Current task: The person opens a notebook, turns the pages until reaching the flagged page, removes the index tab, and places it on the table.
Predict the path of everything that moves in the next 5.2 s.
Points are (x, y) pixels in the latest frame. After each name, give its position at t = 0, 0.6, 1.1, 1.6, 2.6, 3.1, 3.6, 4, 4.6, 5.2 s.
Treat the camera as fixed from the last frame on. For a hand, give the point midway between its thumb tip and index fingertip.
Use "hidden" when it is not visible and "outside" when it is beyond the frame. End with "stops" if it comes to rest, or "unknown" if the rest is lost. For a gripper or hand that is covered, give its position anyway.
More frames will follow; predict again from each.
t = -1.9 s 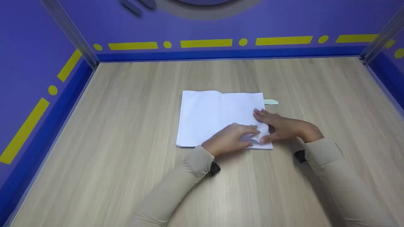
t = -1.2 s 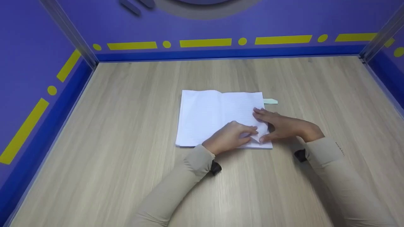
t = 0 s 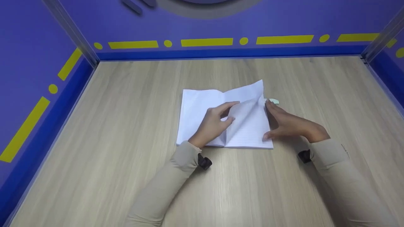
left hand: (239, 113) (221, 103) (204, 105) (193, 112) (197, 128) (191, 133) unknown

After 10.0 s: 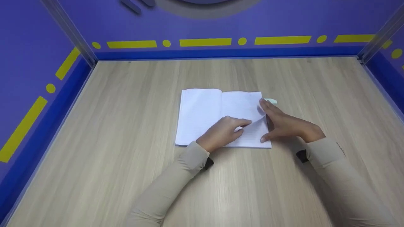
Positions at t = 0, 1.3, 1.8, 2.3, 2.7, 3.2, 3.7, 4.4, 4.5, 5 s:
left hand: (249, 129) (218, 103) (208, 105) (196, 110) (192, 113) (197, 125) (194, 134) (193, 135) unknown

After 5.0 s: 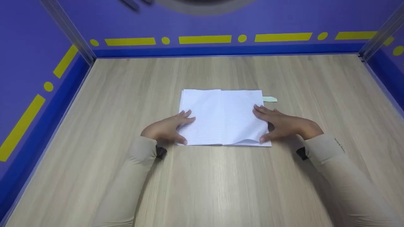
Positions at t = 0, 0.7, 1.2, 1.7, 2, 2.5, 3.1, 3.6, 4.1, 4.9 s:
left hand: (193, 133) (195, 128) (210, 119) (234, 125) (244, 130) (254, 137) (256, 141) (254, 138) (252, 133) (245, 114)

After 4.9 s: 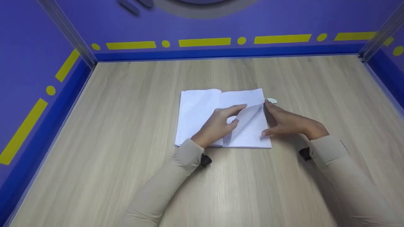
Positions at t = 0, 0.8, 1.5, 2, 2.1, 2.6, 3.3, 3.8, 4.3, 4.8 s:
left hand: (244, 115) (218, 102) (194, 111) (195, 116) (196, 120) (196, 133) (193, 135) stops

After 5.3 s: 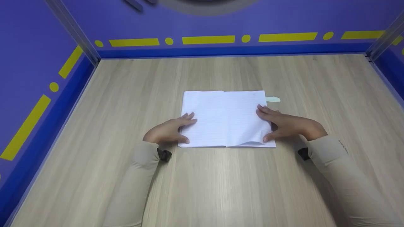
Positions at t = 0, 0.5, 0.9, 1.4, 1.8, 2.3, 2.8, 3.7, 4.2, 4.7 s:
left hand: (194, 133) (195, 132) (205, 128) (230, 129) (249, 136) (257, 139) (257, 138) (255, 135) (251, 130) (247, 123)

